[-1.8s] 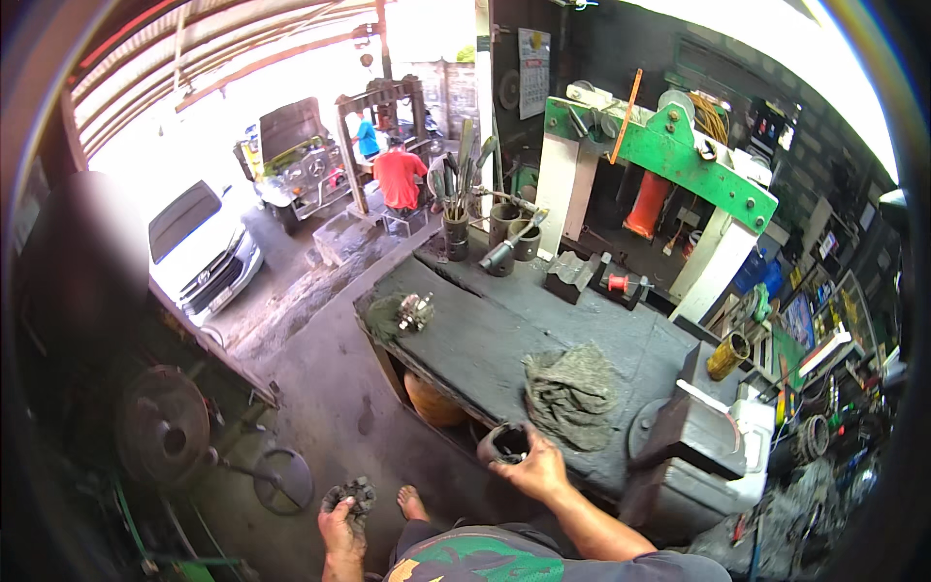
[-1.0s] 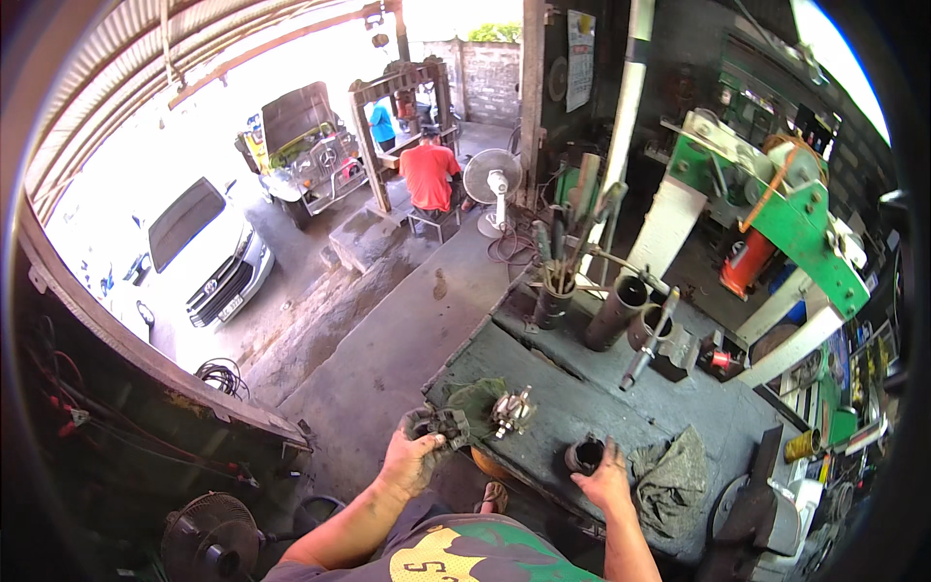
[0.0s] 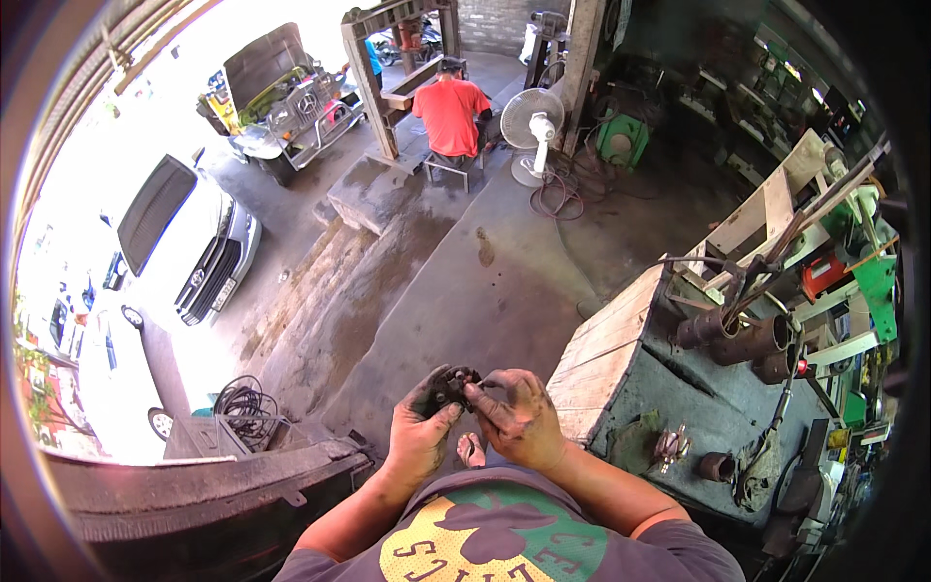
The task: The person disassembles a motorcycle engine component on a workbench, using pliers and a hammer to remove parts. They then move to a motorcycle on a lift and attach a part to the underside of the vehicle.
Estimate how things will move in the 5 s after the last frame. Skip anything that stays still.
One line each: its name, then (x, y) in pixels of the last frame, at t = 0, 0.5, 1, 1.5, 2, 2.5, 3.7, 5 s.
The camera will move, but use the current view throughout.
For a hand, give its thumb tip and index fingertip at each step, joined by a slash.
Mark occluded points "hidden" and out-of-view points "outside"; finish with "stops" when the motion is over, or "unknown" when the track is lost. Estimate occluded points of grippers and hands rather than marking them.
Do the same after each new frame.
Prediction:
greasy black round motor part: (452, 387) (442, 271) (411, 197) (362, 224) (396, 214) (392, 151) (431, 120) (405, 110)
white electric fan: (534, 124) (534, 124) (534, 124) (534, 124) (534, 124) (534, 124) (544, 159) (556, 157)
left hand: (459, 406)/(453, 369) (446, 270)/(447, 262) (415, 192)/(417, 192) (367, 225)/(362, 228) (405, 211)/(397, 220) (402, 149)/(392, 156) (441, 121)/(430, 123) (410, 112)/(406, 113)
right hand: (481, 415)/(467, 393) (466, 290)/(465, 276) (440, 195)/(440, 188) (502, 153)/(506, 157) (531, 134)/(533, 138) (525, 118)/(526, 125) (564, 161)/(559, 166) (604, 77)/(611, 82)

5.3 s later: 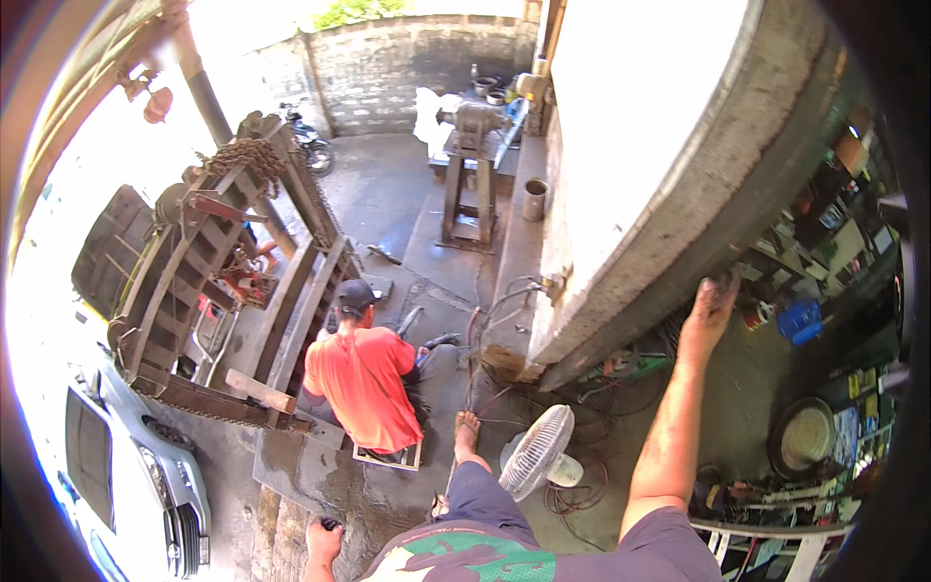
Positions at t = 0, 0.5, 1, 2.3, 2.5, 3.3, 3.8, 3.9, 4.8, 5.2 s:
greasy black round motor part: (330, 524) (323, 399) (362, 262) (422, 138) (425, 134) (430, 138) (424, 143) (428, 146) (461, 155) (462, 155)
left hand: (339, 530)/(330, 527) (335, 400)/(327, 398) (366, 262)/(362, 258) (424, 135)/(426, 136) (427, 133)/(428, 134) (429, 134)/(433, 139) (426, 139)/(429, 144) (429, 142)/(432, 146) (461, 157)/(465, 153) (460, 147)/(465, 143)
right hand: (707, 280)/(733, 267) (714, 268)/(739, 294) (725, 294)/(746, 317) (481, 229)/(487, 243) (473, 179)/(476, 187) (434, 137)/(432, 142) (455, 173)/(458, 184) (453, 192)/(459, 205) (454, 282)/(450, 289) (473, 295)/(469, 301)

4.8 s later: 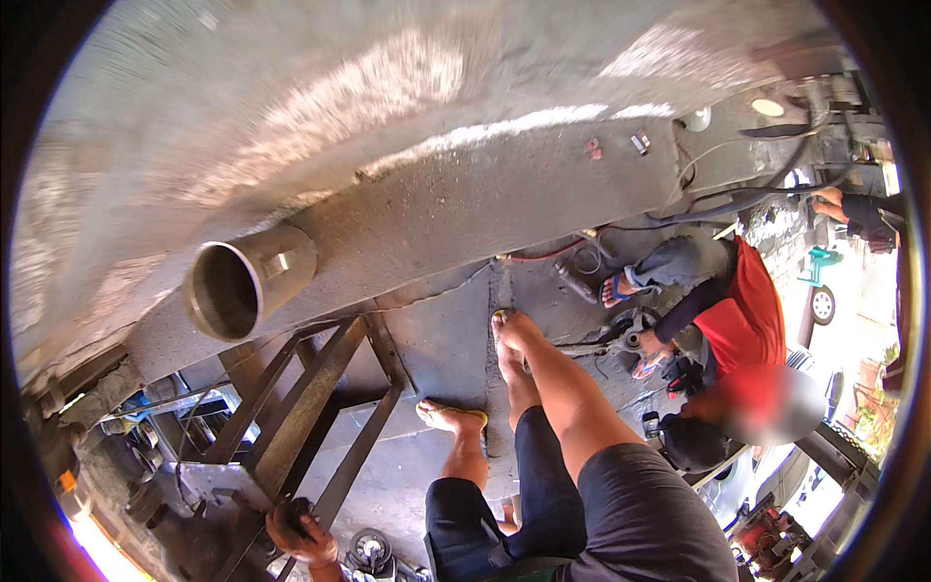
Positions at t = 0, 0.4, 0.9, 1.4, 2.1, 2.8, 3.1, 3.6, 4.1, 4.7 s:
greasy black round motor part: (298, 515) (293, 513) (287, 510) (300, 489) (397, 566) (376, 563) (383, 560) (419, 574) (398, 565) (396, 570)
black power plug with cord: hidden (480, 282) (554, 302) (834, 191) (800, 135) (804, 88) (788, 129) (782, 109) stops
left hand: (302, 514)/(281, 506) (288, 534)/(265, 523) (293, 509)/(273, 501) (316, 482)/(300, 474) (386, 545)/(377, 540) (374, 560)/(367, 557) (382, 560)/(380, 554) (417, 573)/(413, 569) (396, 564)/(392, 558) (396, 568)/(391, 563)
right hand: (495, 322)/(503, 321) (462, 279)/(469, 280) (540, 296)/(542, 293) (831, 184)/(821, 174) (807, 126)/(786, 124) (804, 90)/(784, 97) (785, 129)/(772, 129) (777, 112)/(771, 110) (777, 111)/(769, 106) (770, 108)/(768, 111)

